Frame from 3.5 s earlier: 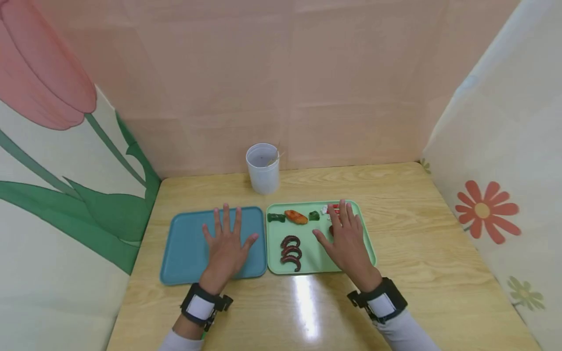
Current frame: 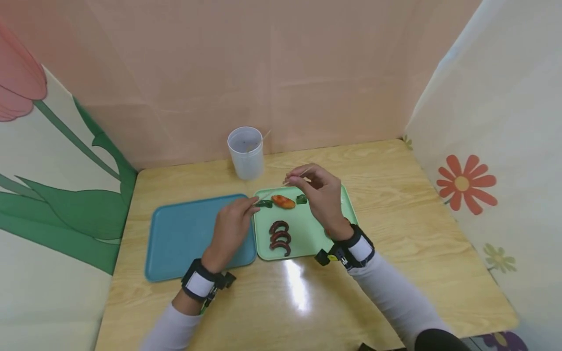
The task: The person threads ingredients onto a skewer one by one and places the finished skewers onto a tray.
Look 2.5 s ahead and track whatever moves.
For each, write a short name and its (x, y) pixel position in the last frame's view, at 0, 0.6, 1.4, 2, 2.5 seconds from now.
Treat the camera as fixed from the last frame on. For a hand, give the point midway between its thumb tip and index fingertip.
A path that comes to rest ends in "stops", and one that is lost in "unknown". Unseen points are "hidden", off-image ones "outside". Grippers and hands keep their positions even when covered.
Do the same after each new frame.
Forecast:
wooden skewer: (274, 192) (257, 195) (243, 188) (253, 190) (253, 191)
curved dark red toy tentacle: (279, 224) (279, 224) (275, 221) (283, 154) (280, 154)
left hand: (273, 202) (259, 213) (252, 205) (255, 207) (257, 207)
right hand: (306, 177) (288, 203) (286, 223) (298, 151) (295, 147)

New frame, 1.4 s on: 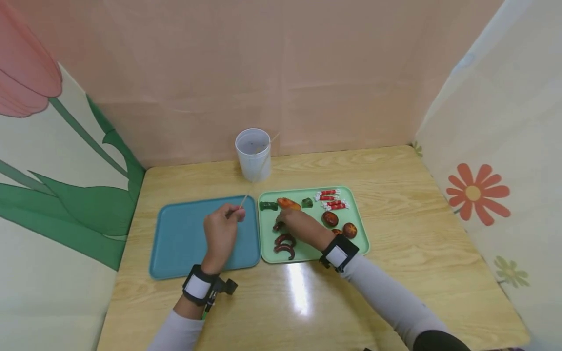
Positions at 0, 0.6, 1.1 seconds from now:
curved dark red toy tentacle: (280, 224) (292, 157) (289, 157)
right hand: (292, 227) (307, 154) (304, 150)

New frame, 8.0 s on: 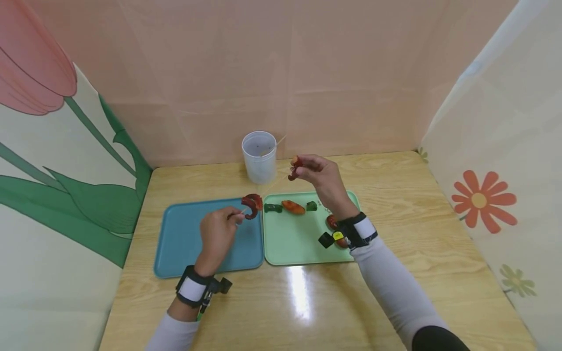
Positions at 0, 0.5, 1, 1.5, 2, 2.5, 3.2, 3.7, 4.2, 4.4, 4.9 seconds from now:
wooden skewer: (258, 199) (262, 197) (266, 196) (252, 204) (200, 231) (190, 235) (189, 236) (190, 234) (196, 233) (202, 222) (202, 222)
curved dark red toy tentacle: (251, 205) (253, 205) (255, 206) (242, 213) (193, 241) (183, 249) (177, 249) stops
curved dark red toy tentacle: (256, 200) (259, 200) (260, 200) (246, 207) (195, 234) (185, 242) (179, 242) stops
curved dark red toy tentacle: (295, 167) (288, 176) (272, 189) (258, 194) (200, 218) (187, 228) stops
left hand: (257, 212) (259, 211) (261, 212) (248, 221) (206, 251) (195, 259) (186, 263) (184, 264) (183, 251) (201, 224) (254, 172)
right hand: (310, 163) (301, 174) (285, 187) (279, 191) (285, 199) (275, 221) (267, 221) (269, 222) (270, 220) (272, 208) (295, 148)

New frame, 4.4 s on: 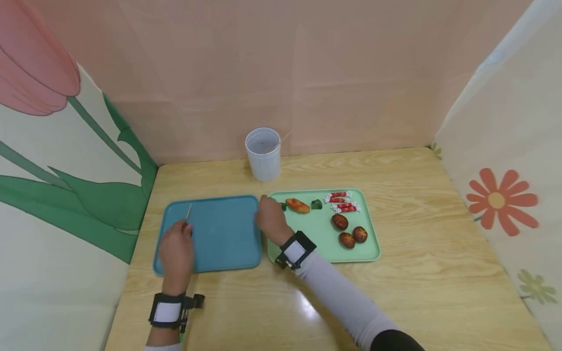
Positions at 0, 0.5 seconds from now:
left hand: (203, 223) (256, 170)
right hand: (274, 207) (298, 145)

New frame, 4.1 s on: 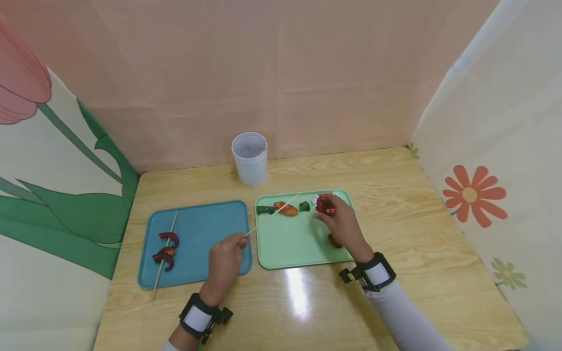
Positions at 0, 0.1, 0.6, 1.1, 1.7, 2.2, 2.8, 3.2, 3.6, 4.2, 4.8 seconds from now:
wooden skewer: (270, 214) (274, 215) (283, 214) (284, 213) (286, 214) (279, 213) (270, 212) (272, 212) (294, 210) (263, 212) (261, 212)
round brown toy mushroom: (324, 205) (318, 197) (313, 186) (312, 186) (313, 183) (308, 184) (301, 194) (299, 201) (269, 223) (241, 226) (240, 227)
left hand: (261, 238) (262, 238) (269, 238) (274, 241) (283, 247) (275, 240) (255, 232) (250, 230) (270, 227) (243, 232) (246, 232)
right hand: (332, 206) (331, 198) (328, 185) (325, 186) (330, 184) (324, 180) (316, 192) (312, 202) (284, 220) (341, 236) (336, 235)

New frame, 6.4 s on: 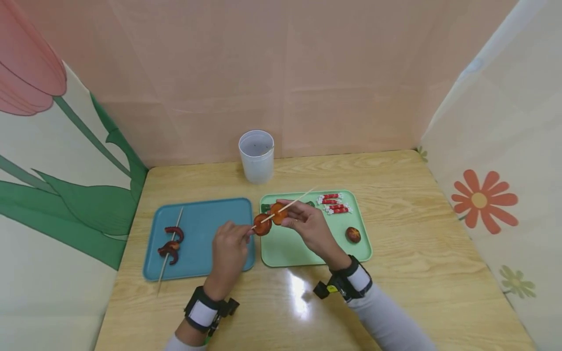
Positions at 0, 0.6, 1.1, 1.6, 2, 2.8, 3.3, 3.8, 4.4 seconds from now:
wooden skewer: (282, 210) (274, 212) (261, 210) (259, 209) (262, 212) (274, 214) (274, 215) (275, 212) (224, 217)
round brown toy mushroom: (262, 224) (252, 225) (242, 225) (239, 225) (243, 226) (253, 228) (254, 228) (254, 227) (216, 237)
round brown toy mushroom: (278, 213) (269, 216) (257, 214) (255, 214) (260, 217) (270, 219) (270, 220) (271, 217) (224, 219)
round brown toy mushroom: (353, 235) (353, 235) (353, 233) (350, 234) (324, 206) (308, 194) (295, 202) (285, 205) (230, 204)
left hand: (266, 230) (257, 230) (247, 231) (245, 231) (249, 232) (258, 233) (259, 234) (258, 233) (229, 249)
right hand: (294, 210) (317, 217) (362, 236) (360, 235) (337, 207) (325, 191) (312, 198) (300, 203) (265, 221)

